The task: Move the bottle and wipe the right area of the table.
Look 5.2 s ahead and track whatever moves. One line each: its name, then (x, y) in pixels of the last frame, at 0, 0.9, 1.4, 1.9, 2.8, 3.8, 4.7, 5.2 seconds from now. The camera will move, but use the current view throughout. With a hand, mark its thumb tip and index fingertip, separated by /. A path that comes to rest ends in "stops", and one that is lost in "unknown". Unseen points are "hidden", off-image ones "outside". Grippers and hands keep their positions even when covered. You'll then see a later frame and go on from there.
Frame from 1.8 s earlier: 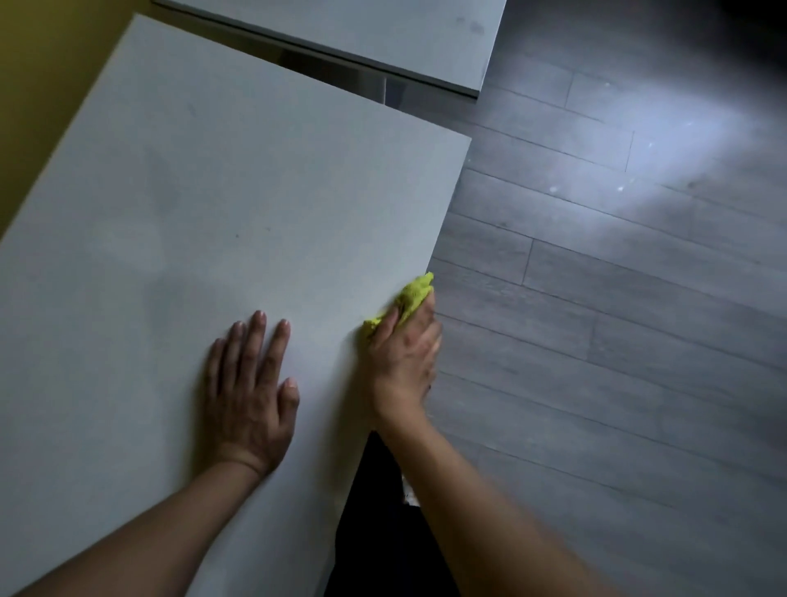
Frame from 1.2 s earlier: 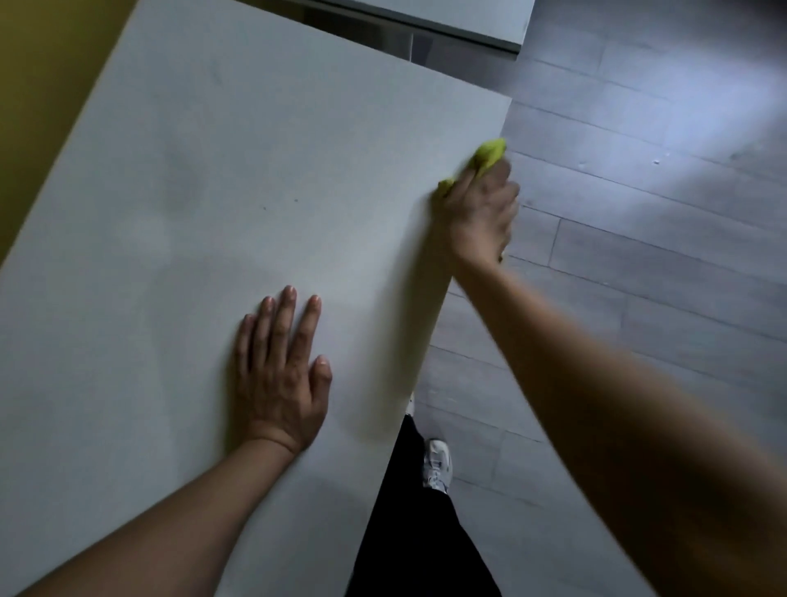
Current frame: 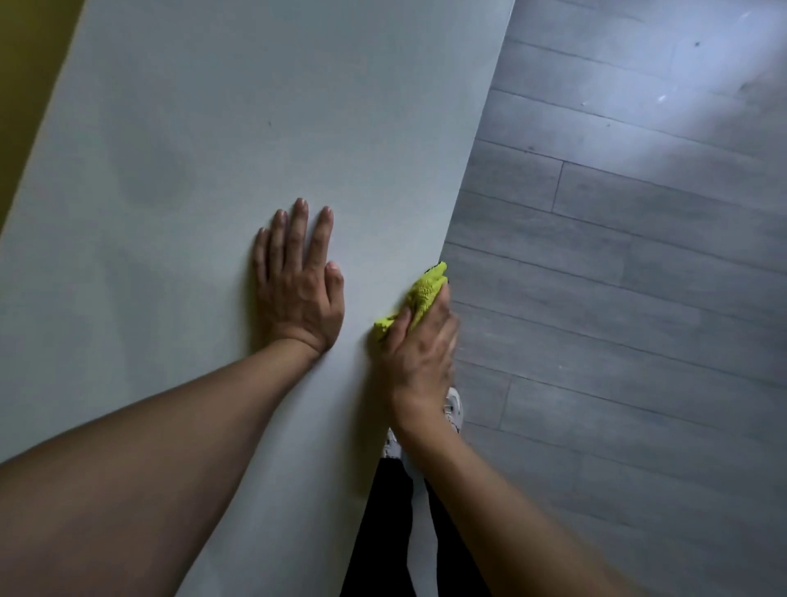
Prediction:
yellow-green cleaning cloth: (419, 299) (401, 354) (444, 198) (367, 468) (351, 532) (334, 576) outside outside
left hand: (329, 261)/(320, 210) (327, 259)/(322, 206) (302, 423)/(295, 374) (273, 555)/(256, 495) (270, 551)/(255, 493) (262, 553)/(255, 501) outside outside
right hand: (406, 309)/(446, 284) (388, 365)/(430, 337) (432, 206)/(465, 196) (347, 486)/(390, 448) (333, 553)/(374, 510) outside/(363, 557) outside outside/(354, 582)

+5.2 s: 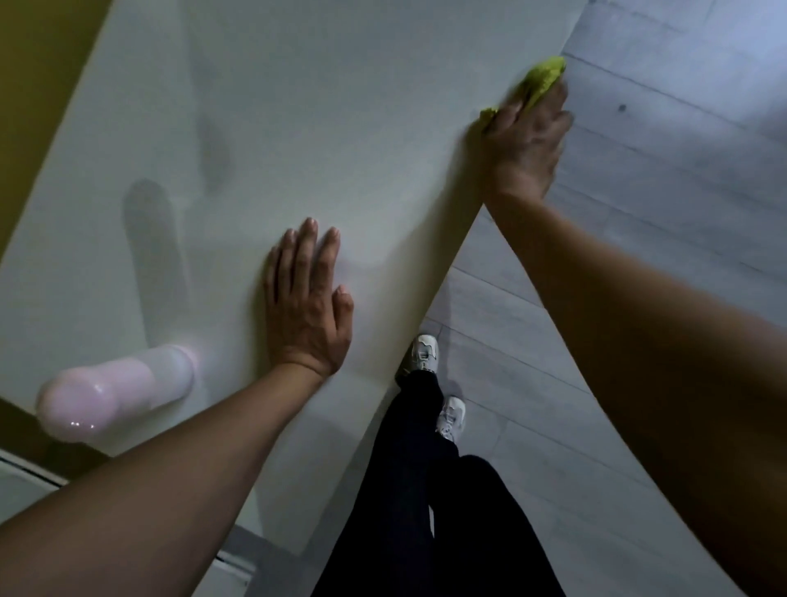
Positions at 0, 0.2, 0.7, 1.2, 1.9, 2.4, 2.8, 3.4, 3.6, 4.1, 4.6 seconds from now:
yellow-green cleaning cloth: (534, 86) (493, 164) (469, 204) (441, 265) (414, 315) (308, 526) (336, 475) (415, 449) (378, 382) (162, 224) outside
left hand: (339, 283)/(325, 230) (340, 282)/(327, 231) (337, 283)/(325, 229) (340, 285)/(328, 230) (292, 400)/(301, 350) (243, 490)/(253, 445) (250, 486)/(258, 437) (287, 513)/(256, 458) (306, 514)/(257, 466) (297, 466)/(233, 453) (190, 370)/(139, 437)
right hand: (518, 100)/(562, 81) (475, 183)/(522, 161) (452, 214)/(501, 197) (421, 279)/(472, 256) (398, 329)/(442, 307) (288, 538)/(335, 511) (322, 484)/(364, 460) (402, 423)/(430, 419) (356, 348)/(376, 333) (66, 187)/(112, 176) outside

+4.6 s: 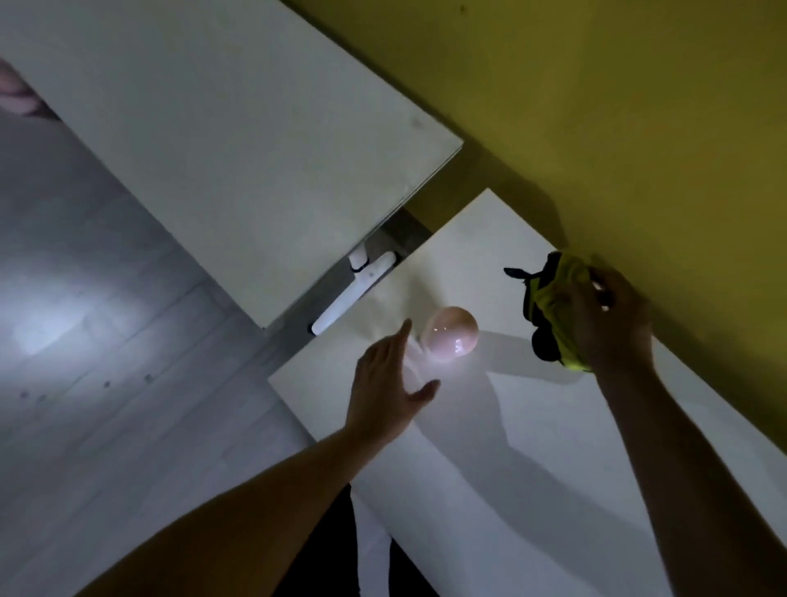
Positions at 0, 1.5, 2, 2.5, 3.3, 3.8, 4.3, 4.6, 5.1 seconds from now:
yellow-green cleaning cloth: (557, 310) (340, 327) (309, 354) (398, 280) (413, 260) (460, 219) (475, 193) (518, 225) (500, 208)
left hand: (440, 380)/(405, 321) (353, 435)/(331, 404) (354, 434)/(328, 401) (380, 397)/(371, 364) (402, 342)/(401, 306) stops
right hand: (577, 268)/(572, 276) (341, 330)/(313, 325) (331, 355)/(282, 347) (385, 279)/(366, 268) (411, 263)/(404, 251) (454, 214)/(456, 210) (482, 186)/(489, 179) (524, 228)/(530, 211) (500, 207)/(509, 191)

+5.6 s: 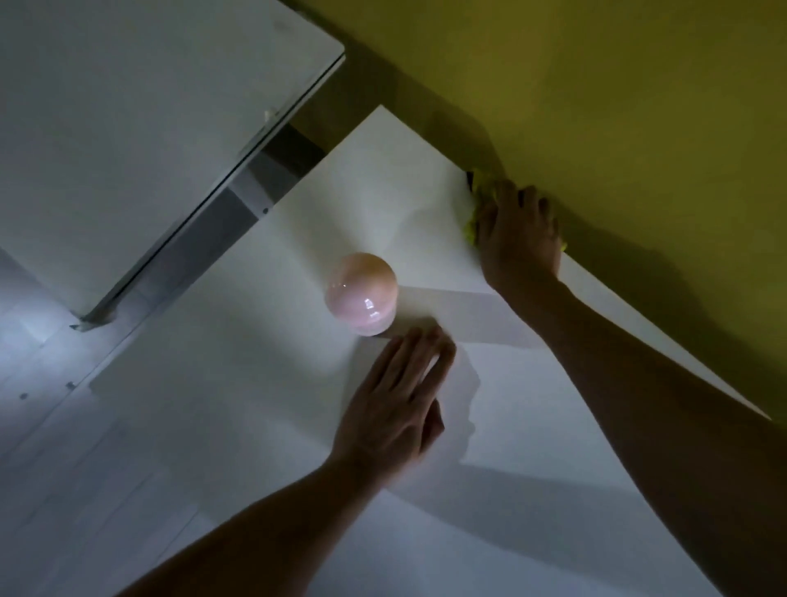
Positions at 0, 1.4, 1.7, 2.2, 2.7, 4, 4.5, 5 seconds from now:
yellow-green cleaning cloth: (489, 207) (482, 200) (620, 305) (511, 222) (651, 330) (679, 356) (669, 354) outside
left hand: (429, 395)/(442, 340) (432, 395)/(446, 339) (430, 395)/(445, 340) (430, 392)/(445, 339) (431, 392)/(446, 340) (564, 479)/(592, 433) stops
right hand: (487, 210)/(505, 191) (477, 213)/(498, 189) (627, 308)/(639, 303) (510, 227)/(528, 215) (662, 326)/(666, 320) (679, 365)/(691, 343) (667, 357)/(671, 323) outside

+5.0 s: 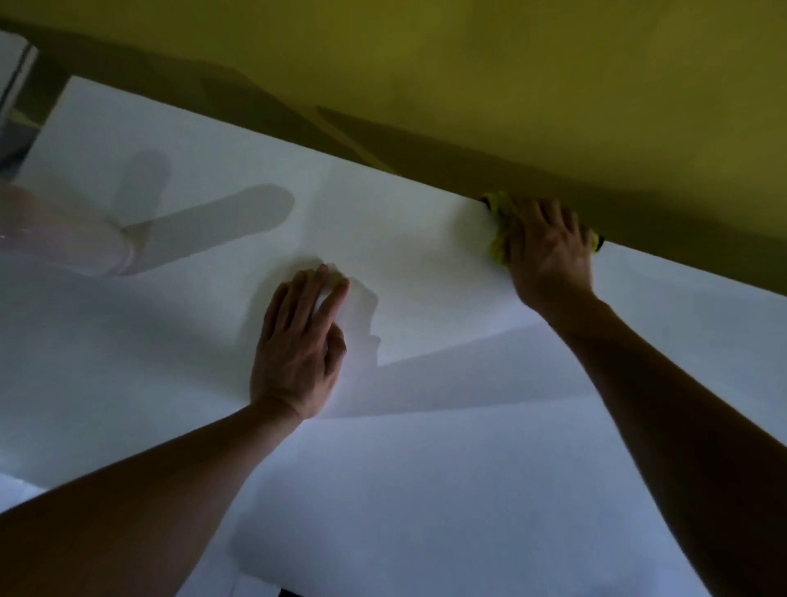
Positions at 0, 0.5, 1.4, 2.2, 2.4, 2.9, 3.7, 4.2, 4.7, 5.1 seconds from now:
yellow-green cleaning cloth: (513, 225) (411, 190) (500, 217) (583, 243) (712, 281) (559, 238) (580, 245) (738, 290) outside (744, 297)
left hand: (328, 326)/(337, 278) (330, 326)/(337, 278) (412, 342)/(407, 292) (542, 368)/(537, 310) (540, 366)/(537, 309) (543, 369)/(535, 311) (549, 375)/(561, 319) (557, 369)/(562, 323) (754, 459)/(761, 405) (746, 455)/(751, 402)
right hand: (514, 225)/(520, 205) (409, 200)/(422, 179) (501, 216)/(508, 206) (584, 244)/(585, 227) (723, 280)/(717, 274) (559, 238)/(565, 225) (586, 247)/(589, 232) (749, 290)/(743, 279) outside (748, 294)/(744, 279)

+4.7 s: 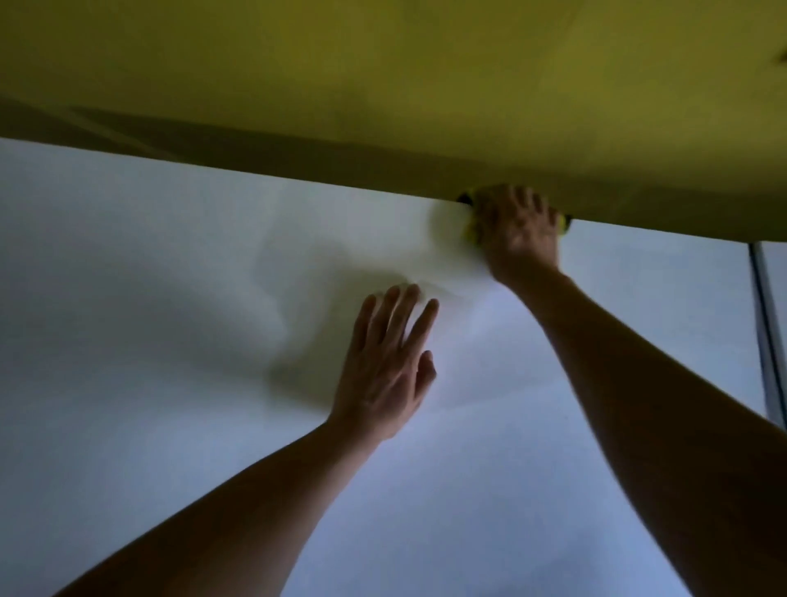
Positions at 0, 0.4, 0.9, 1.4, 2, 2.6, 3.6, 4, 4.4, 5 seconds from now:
yellow-green cleaning cloth: (488, 215) (412, 209) (559, 225) (427, 208) (493, 215) (641, 237) (627, 227) (674, 223) (684, 220) (775, 218)
left hand: (420, 349)/(424, 299) (421, 348)/(424, 300) (419, 343)/(427, 297) (419, 343)/(428, 293) (419, 342)/(427, 296) (462, 351)/(439, 304) (601, 334)/(606, 285) (613, 326)/(621, 279) (612, 328)/(620, 281) (611, 334)/(613, 285)
right hand: (488, 209)/(494, 202) (403, 203)/(415, 194) (569, 216)/(574, 216) (424, 204)/(435, 195) (489, 218)/(498, 212) (655, 228)/(653, 224) (629, 222)/(626, 220) (686, 217)/(679, 215) (701, 214)/(696, 217) outside

